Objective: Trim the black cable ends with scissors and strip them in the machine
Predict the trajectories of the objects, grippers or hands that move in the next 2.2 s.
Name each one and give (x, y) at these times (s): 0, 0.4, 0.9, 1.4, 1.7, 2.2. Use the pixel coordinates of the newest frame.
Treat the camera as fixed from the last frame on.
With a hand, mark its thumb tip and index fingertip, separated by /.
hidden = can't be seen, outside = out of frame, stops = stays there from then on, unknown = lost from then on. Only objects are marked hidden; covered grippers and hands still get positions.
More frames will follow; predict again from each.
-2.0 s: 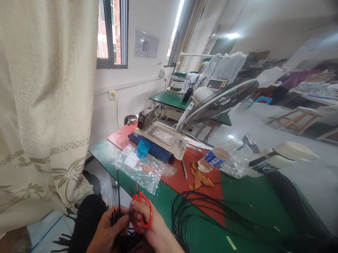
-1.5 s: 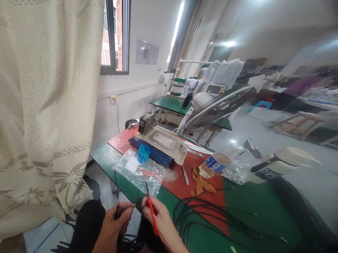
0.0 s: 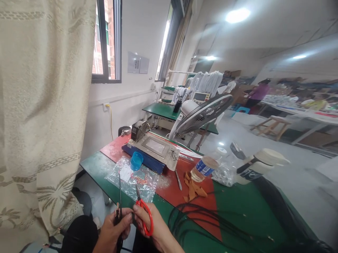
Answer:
red-handled scissors: (143, 212) (141, 220) (141, 220) (141, 225) stops
bundle of black cables: (119, 216) (117, 223) (117, 223) (118, 225) (117, 223) (117, 222)
left hand: (131, 212)/(133, 212) (130, 213)/(130, 225) (130, 215)/(130, 229) (130, 221)/(130, 231) (129, 218)/(130, 225) (129, 217)/(130, 221)
right hand: (134, 203)/(135, 219) (132, 211)/(134, 227) (133, 208)/(133, 226) (131, 211)/(133, 227) (134, 208)/(133, 228) (135, 210)/(135, 230)

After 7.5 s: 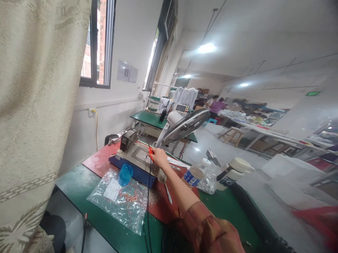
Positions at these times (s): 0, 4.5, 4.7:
red-handled scissors: (151, 153) outside outside
bundle of black cables: (84, 236) outside outside
left hand: (113, 144)/(125, 145) (105, 247)/(103, 251) (106, 248)/(106, 251)
right hand: (149, 152)/(150, 155) outside outside

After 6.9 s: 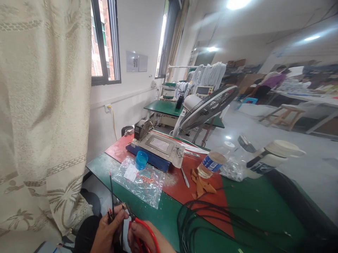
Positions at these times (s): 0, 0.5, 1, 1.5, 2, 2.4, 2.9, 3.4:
left hand: (126, 211)/(126, 207) (125, 212)/(126, 207) (125, 212)/(126, 207) (126, 211)/(127, 208) (127, 212)/(127, 209) (127, 212)/(126, 208) (127, 210)/(126, 217) unknown
right hand: (135, 220)/(133, 245) (134, 223)/(133, 246) (134, 221)/(132, 244) (134, 224)/(131, 247) (135, 222)/(132, 246) (128, 229)/(132, 240) (131, 227)/(131, 230) (132, 233)/(128, 230)

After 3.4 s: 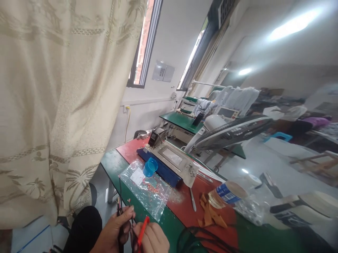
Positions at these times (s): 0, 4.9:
red-handled scissors: (143, 231) outside
right hand: (138, 233)/(133, 229) outside

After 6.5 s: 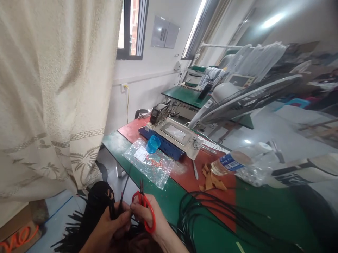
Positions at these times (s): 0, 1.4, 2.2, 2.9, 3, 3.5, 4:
red-handled scissors: (144, 207) (166, 191) (160, 192) (157, 195) (157, 196) (158, 195) (160, 200)
bundle of black cables: (116, 211) (138, 180) (134, 190) (134, 189) (134, 189) (135, 191) (138, 193)
left hand: (130, 209)/(130, 215) (151, 178)/(150, 177) (146, 190)/(146, 195) (144, 188)/(145, 197) (144, 189)/(145, 197) (146, 191)/(147, 197) (151, 198)/(149, 204)
right hand: (130, 204)/(137, 210) (156, 183)/(162, 197) (152, 182)/(152, 195) (149, 182)/(147, 197) (149, 183)/(147, 197) (151, 182)/(150, 198) (148, 189)/(150, 200)

